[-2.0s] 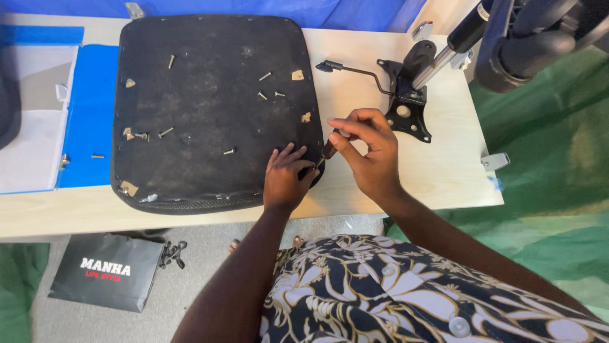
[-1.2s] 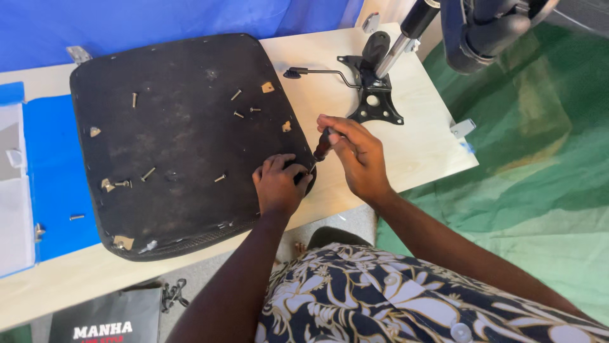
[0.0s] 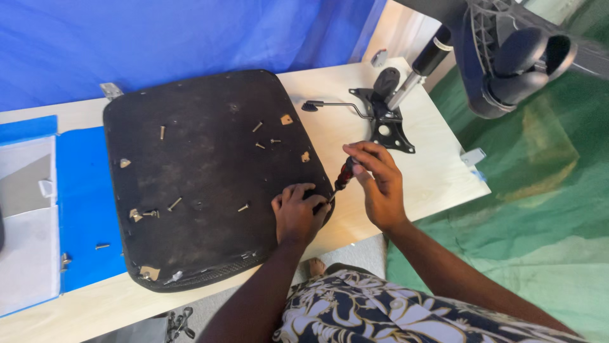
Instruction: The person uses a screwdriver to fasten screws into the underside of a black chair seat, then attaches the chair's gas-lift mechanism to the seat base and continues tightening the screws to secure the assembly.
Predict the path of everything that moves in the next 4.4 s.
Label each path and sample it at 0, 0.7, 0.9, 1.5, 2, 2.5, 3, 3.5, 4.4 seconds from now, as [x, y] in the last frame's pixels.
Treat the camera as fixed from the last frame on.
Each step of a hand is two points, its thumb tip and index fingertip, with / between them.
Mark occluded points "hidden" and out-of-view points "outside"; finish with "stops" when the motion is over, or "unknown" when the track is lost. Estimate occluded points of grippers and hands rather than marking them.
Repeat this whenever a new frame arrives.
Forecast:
small metal screw: [328, 202] [327, 204] [327, 204] [325, 209] [328, 211] [328, 212] [330, 214] [328, 217] [334, 219]

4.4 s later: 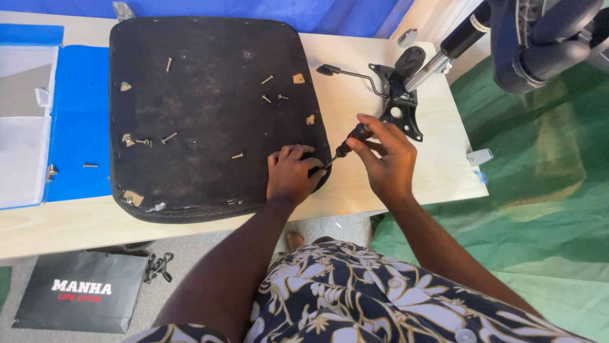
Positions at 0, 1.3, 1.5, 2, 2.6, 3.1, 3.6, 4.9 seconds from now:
red and black screwdriver: [345, 147] [352, 150] [352, 149] [375, 142] [367, 132] [346, 116] [335, 114] [324, 110]
small metal screw: [238, 155] hidden hidden [309, 132] [309, 134] [309, 136] stops
small metal screw: [324, 168] [316, 201] stops
left hand: [322, 174]/[320, 167] [254, 151]/[242, 145] [249, 150]/[242, 154] [306, 128]/[305, 132] [307, 130]/[308, 132] [307, 132]/[306, 133] [304, 131]/[306, 135] [287, 117]/[308, 132]
right hand: [352, 143]/[360, 118] [357, 140]/[364, 115] [357, 141]/[363, 117] [393, 126]/[403, 101] [382, 117]/[388, 90] [360, 102]/[366, 74] [347, 99]/[351, 70] [338, 93]/[331, 62]

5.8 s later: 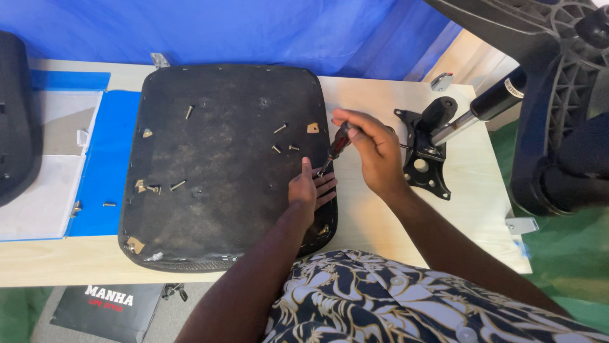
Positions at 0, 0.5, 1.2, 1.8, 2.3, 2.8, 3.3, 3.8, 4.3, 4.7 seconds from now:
right hand: [352, 133]/[341, 116] [336, 133]/[334, 113] [339, 131]/[332, 115] [340, 135]/[330, 122] [349, 140]/[335, 125] [341, 140]/[333, 121] [338, 140]/[333, 122] [336, 139]/[332, 121] [333, 140]/[330, 120] [337, 135]/[334, 116]

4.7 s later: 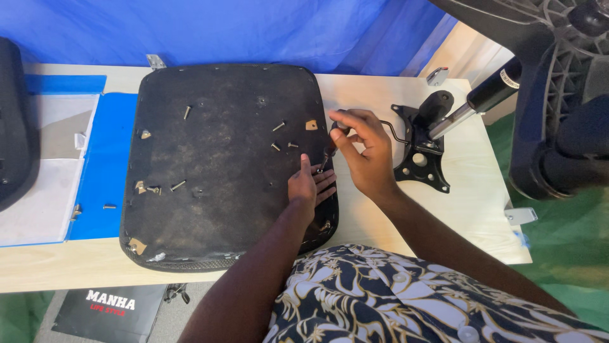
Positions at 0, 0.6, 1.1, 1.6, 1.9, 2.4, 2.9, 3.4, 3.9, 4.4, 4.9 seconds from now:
right hand: [334, 133]/[331, 113] [331, 135]/[327, 113] [340, 128]/[328, 110] [342, 133]/[330, 116] [332, 137]/[327, 117] [344, 130]/[335, 113] stops

